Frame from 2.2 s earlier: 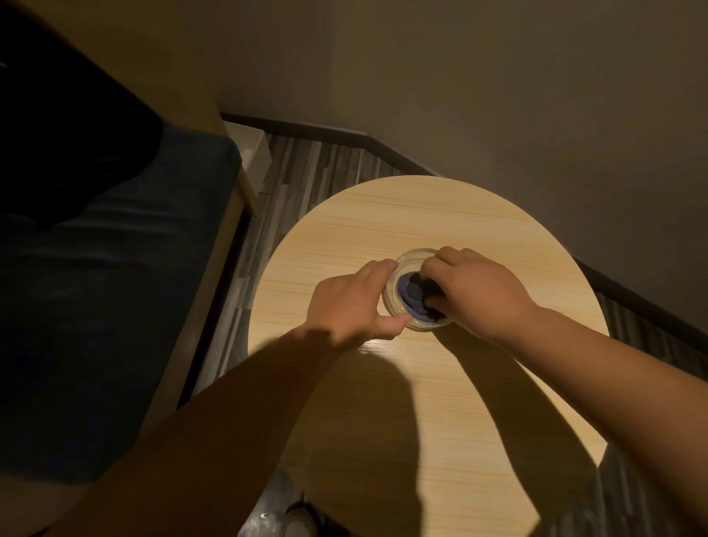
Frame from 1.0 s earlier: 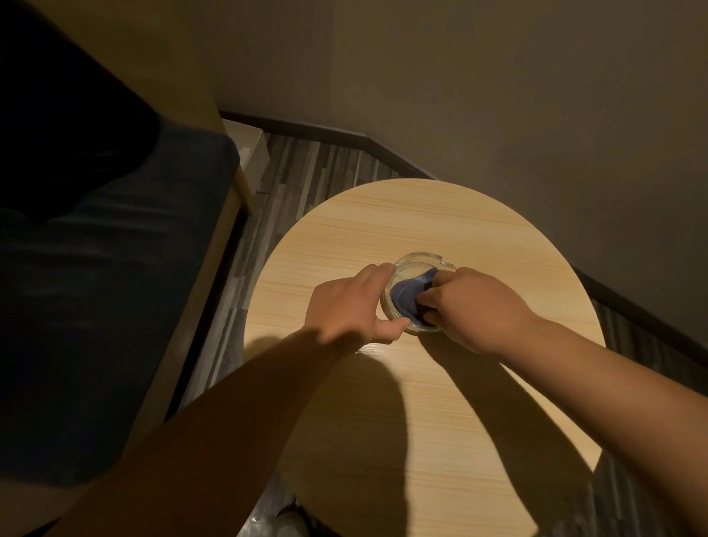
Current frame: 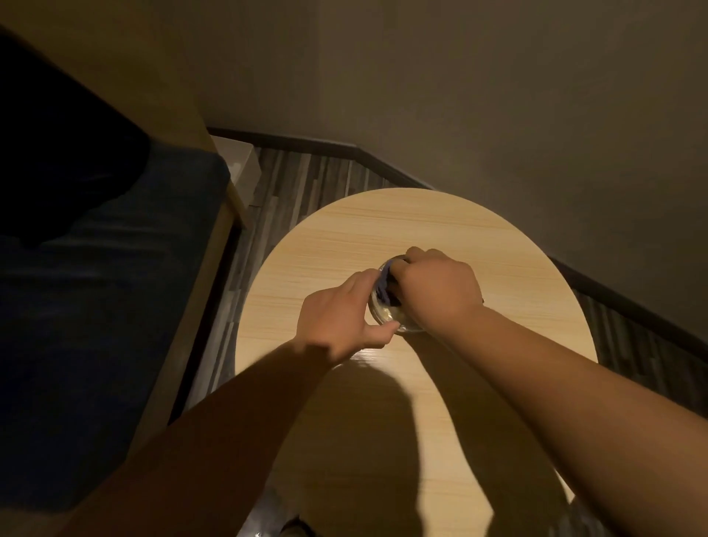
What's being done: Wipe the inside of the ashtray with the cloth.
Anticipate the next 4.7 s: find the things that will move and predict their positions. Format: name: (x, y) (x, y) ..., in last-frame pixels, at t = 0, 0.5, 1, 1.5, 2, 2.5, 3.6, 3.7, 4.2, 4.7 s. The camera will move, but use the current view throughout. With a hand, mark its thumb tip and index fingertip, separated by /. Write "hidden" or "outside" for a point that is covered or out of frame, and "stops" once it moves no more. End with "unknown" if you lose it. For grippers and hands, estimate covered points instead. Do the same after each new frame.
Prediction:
clear glass ashtray: (405, 296) (410, 295) (406, 289) (409, 292) (408, 284) (409, 297) (413, 302) stops
dark blue cloth: (389, 283) (403, 296) (398, 283) (397, 294) (402, 286) (393, 299) (425, 253) (411, 250) (439, 268) (513, 244)
left hand: (396, 318)/(380, 271) (401, 321)/(383, 273) (399, 318)/(379, 279) (400, 320)/(381, 274) (403, 314)/(378, 275) (401, 320)/(383, 275) (402, 328)/(384, 285) stops
right hand: (398, 292)/(397, 268) (416, 315)/(400, 300) (403, 298)/(402, 277) (410, 314)/(393, 311) (409, 296)/(408, 280) (395, 298)/(390, 297) (432, 244)/(423, 247) (415, 244)/(407, 251) (448, 268)/(439, 276) (531, 234)/(533, 212)

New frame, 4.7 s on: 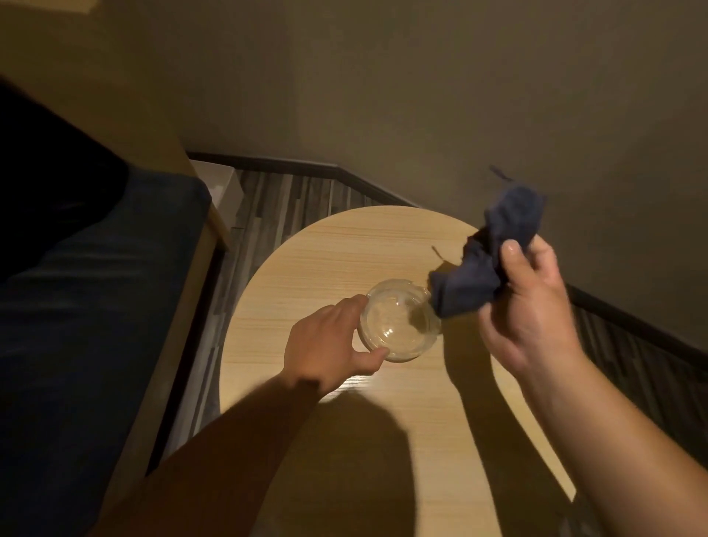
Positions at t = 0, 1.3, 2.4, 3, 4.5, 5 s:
clear glass ashtray: (399, 321) (384, 320) (395, 313) (392, 311) (399, 319) (396, 320)
dark blue cloth: (488, 257) (376, 300) (396, 274) (427, 355) (406, 293) (423, 318)
left hand: (388, 347)/(370, 302) (382, 342)/(362, 311) (387, 342)/(363, 302) (389, 340)/(364, 303) (371, 283)/(362, 279) (362, 300)/(351, 299)
right hand: (504, 246)/(505, 225) (380, 315)/(379, 287) (403, 258)/(391, 256) (435, 282)/(431, 307) (413, 288)/(406, 288) (430, 320)/(418, 319)

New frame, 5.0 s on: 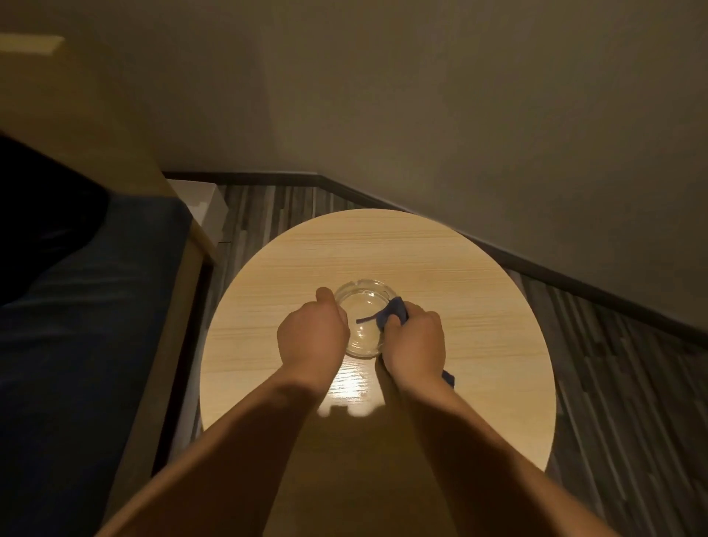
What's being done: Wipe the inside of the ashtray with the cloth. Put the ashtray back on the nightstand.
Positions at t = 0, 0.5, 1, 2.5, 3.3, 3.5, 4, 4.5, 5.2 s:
clear glass ashtray: (366, 318) (374, 320) (374, 317) (386, 322) (389, 322) (388, 324) (373, 354) (371, 356) (345, 287)
dark blue cloth: (393, 313) (363, 296) (400, 310) (408, 301) (426, 319) (435, 421) (501, 349) (518, 404) (518, 404)
left hand: (332, 301)/(323, 301) (350, 286)/(339, 286) (337, 298)/(330, 296) (357, 295)/(349, 294) (352, 306)/(351, 289) (354, 309)/(353, 288) (360, 324)/(365, 307) (360, 401)/(341, 318) (332, 362)/(307, 229)
right hand: (399, 315)/(389, 315) (369, 288)/(364, 294) (405, 307)/(400, 306) (406, 296)/(406, 295) (421, 316)/(421, 327) (411, 354)/(410, 382) (462, 353)/(455, 332) (371, 407)/(400, 315) (345, 377)/(372, 217)

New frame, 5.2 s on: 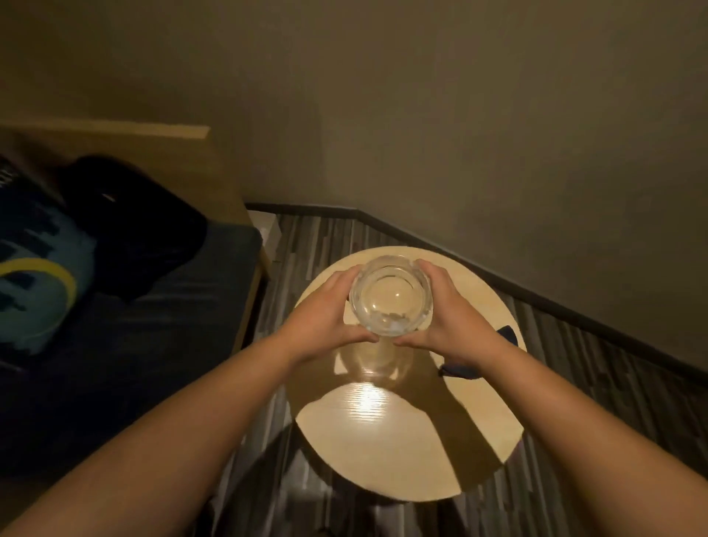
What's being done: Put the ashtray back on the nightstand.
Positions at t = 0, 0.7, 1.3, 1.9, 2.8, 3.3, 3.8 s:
clear glass ashtray: (391, 296) outside hidden hidden outside outside outside
left hand: (382, 334)/(372, 264) outside unknown
right hand: (388, 340)/(406, 260) outside unknown

